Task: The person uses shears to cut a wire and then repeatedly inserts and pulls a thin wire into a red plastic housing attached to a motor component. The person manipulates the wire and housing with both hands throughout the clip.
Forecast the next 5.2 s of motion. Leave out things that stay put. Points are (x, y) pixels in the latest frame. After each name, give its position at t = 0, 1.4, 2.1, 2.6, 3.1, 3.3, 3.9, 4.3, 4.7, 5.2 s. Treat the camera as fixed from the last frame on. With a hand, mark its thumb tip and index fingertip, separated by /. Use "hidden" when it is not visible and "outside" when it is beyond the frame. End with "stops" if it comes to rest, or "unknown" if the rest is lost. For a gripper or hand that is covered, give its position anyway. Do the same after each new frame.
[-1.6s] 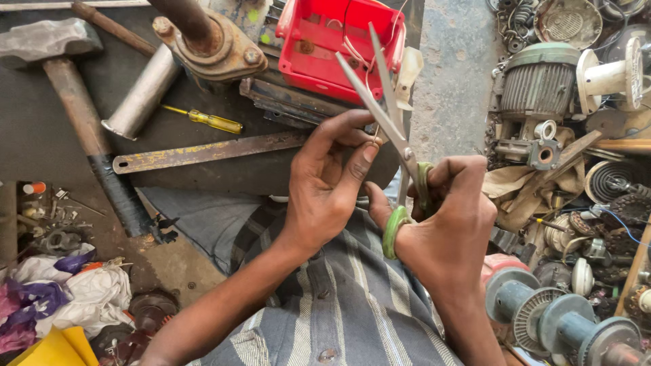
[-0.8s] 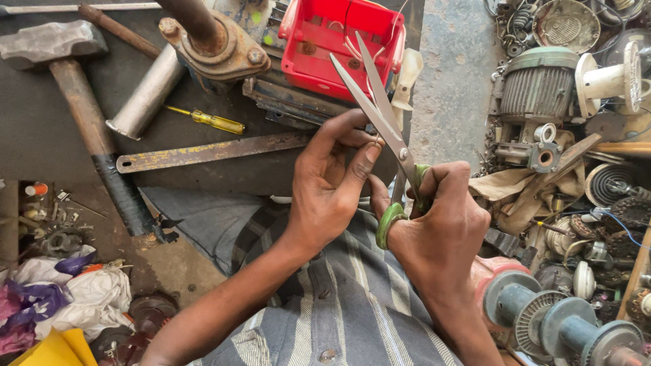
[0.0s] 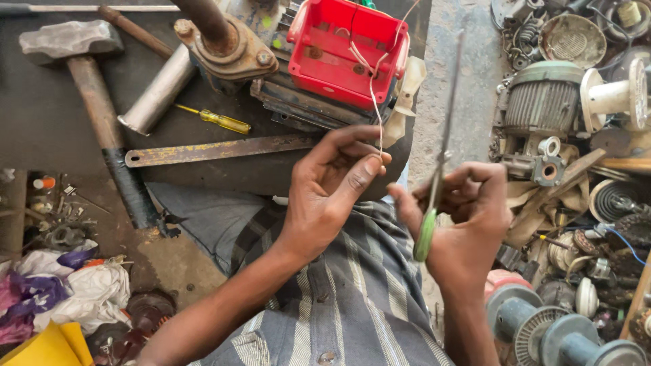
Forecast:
green-handled shears: (442, 160) (443, 126) (499, 65) (436, 133) (481, 41) (505, 18) (435, 12) (436, 15) outside (428, 4)
thin white wire: (376, 110) (376, 109) (361, 53) stops
left hand: (375, 165)/(378, 133) (379, 145)/(384, 142) (376, 69)/(372, 49) (338, 36)/(337, 33) outside outside outside outside outside outside
right hand: (396, 191)/(450, 178) (395, 183)/(443, 160) (432, 129)/(491, 108) (401, 163)/(465, 134) (465, 71)/(519, 29) (483, 51)/outside (498, 35)/outside (501, 36)/outside outside (454, 4)/outside

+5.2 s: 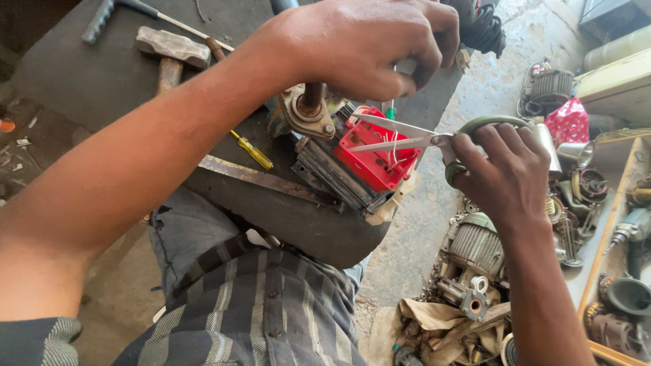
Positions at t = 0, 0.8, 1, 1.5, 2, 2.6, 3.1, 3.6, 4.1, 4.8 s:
green-handled shears: (434, 140) (432, 141) (433, 142) (431, 215) (438, 252) (422, 242) (432, 243) (429, 238) (420, 241) (417, 239)
thin white wire: (395, 144) (395, 144) (395, 144) (395, 144) (395, 144) (391, 163) (402, 166) (402, 166) (403, 168) (395, 164)
left hand: (396, 88)/(410, 87) (395, 92)/(404, 83) (396, 90)/(408, 80) (397, 95)/(409, 83) (377, 171)/(407, 107) (368, 163)/(376, 147) (333, 151)/(340, 149) (266, 160)/(245, 131) (381, 157)/(372, 148) (368, 158)/(330, 166)
right hand: (450, 148)/(458, 143) (445, 144)/(452, 150) (449, 149)/(451, 157) (435, 211)/(461, 225) (408, 251)/(440, 263) (394, 242)/(425, 251) (400, 243)/(433, 253) (397, 240)/(431, 247) (389, 242)/(423, 248) (388, 241)/(422, 247)

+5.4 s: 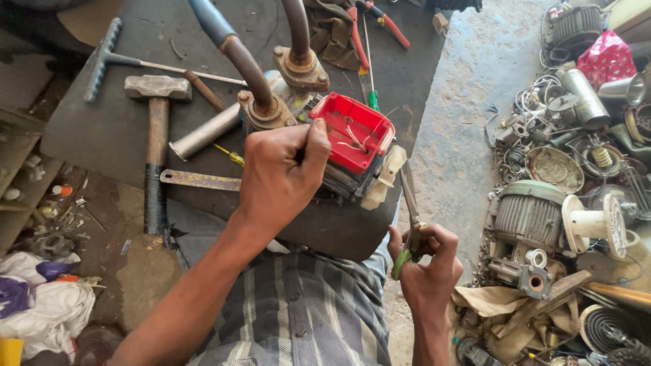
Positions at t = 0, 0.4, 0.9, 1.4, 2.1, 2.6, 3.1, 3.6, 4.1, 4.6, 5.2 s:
green-handled shears: (415, 222) (421, 230) (353, 262) (247, 235) (196, 98) (208, 91) stops
rusty hacksaw blade: (228, 184) (228, 184) (228, 184) (228, 184) (274, 196) (475, 184) (434, 171) (398, 174) (409, 149) (420, 196) (385, 167)
thin white wire: (349, 145) (349, 145) (349, 145) (349, 145) (349, 145) (372, 138) (374, 149) (377, 161) (378, 159) (380, 164) (378, 156)
left hand: (325, 119)/(306, 154) (185, 130)/(221, 175) (324, 294)/(357, 265) (258, 257)/(254, 266) (202, 119)/(185, 95) (368, 174)/(378, 158) (366, 180)/(390, 158) (369, 176)/(368, 144) (373, 161)/(364, 125) (376, 165)/(363, 139) (372, 163)/(362, 137)
right hand: (389, 232)/(426, 228) (390, 240)/(435, 231) (359, 267)/(360, 244) (320, 249)/(324, 222) (327, 232)/(331, 220) (443, 215)/(469, 201) (434, 192)/(445, 173) (372, 195)/(409, 165) (412, 153)/(421, 174) (434, 176)/(442, 169) (377, 157)/(402, 164)

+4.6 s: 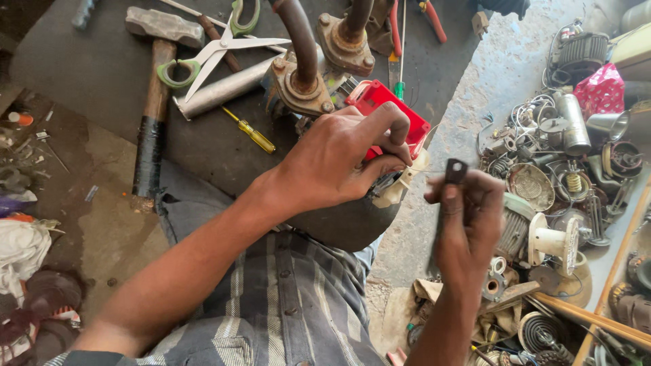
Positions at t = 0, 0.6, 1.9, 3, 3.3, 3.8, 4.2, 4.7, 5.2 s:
rusty hacksaw blade: (448, 208) (423, 173) (429, 183) (448, 185) (450, 187) (452, 190) (455, 223) (448, 207) (441, 191)
right hand: (451, 184)/(459, 178) (399, 155)/(422, 166) (405, 167)/(423, 179) (424, 158)/(430, 173) (626, 213)/(568, 234) (428, 160)/(436, 176) (427, 174)/(451, 177) (545, 203)/(534, 220) (419, 166)/(431, 177)

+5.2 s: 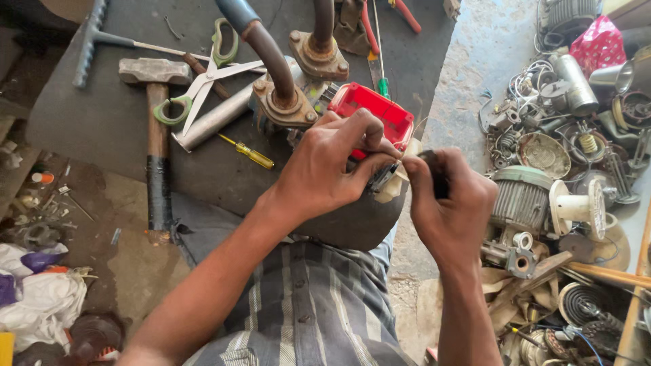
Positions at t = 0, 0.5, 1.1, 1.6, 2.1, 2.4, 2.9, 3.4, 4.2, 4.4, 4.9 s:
rusty hacksaw blade: (435, 178) (453, 219) (479, 214) (407, 219) (486, 235) (499, 255) (443, 217) (426, 191) (481, 240) (428, 206) (412, 167)
thin white wire: (402, 157) (402, 168) (389, 159) (389, 179) (385, 198) (384, 186) (393, 166) (395, 165) (403, 164) (405, 157) (404, 156)
left hand: (390, 158)/(375, 137) (392, 172)/(380, 157) (387, 187)/(388, 169) (375, 191)/(371, 184) (371, 196)/(365, 188) (390, 186)/(377, 171) (382, 166)/(370, 154) (384, 159)/(370, 142) (398, 167)/(386, 147) (402, 161)/(384, 133) (393, 156)/(385, 119)
right hand: (412, 157)/(426, 166) (445, 183)/(460, 187) (480, 230)/(497, 219) (368, 230)/(410, 199) (400, 288)/(441, 282) (402, 303)/(453, 295) (403, 217)/(440, 214) (402, 172)/(415, 184) (511, 227)/(495, 201) (419, 205)/(433, 173) (403, 175)/(413, 146)

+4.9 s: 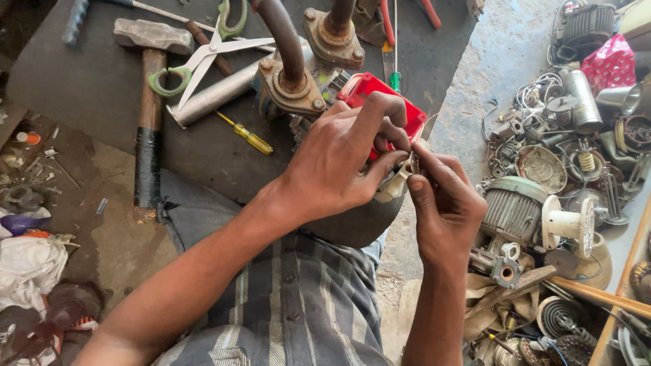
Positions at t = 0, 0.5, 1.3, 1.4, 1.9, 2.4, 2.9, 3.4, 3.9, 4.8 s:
rusty hacksaw blade: (417, 168) (520, 225) (425, 173) (422, 170) (547, 211) (435, 170) (466, 214) (425, 168) (519, 220) (508, 179)
right hand: (408, 175)/(421, 146) (553, 223)/(552, 189) (408, 174)/(419, 140) (408, 172)/(422, 143) (535, 208)/(547, 180) (418, 168)/(430, 138) (443, 208)/(475, 165) (412, 170)/(420, 136) (568, 199)/(559, 165) (507, 177)/(514, 158)

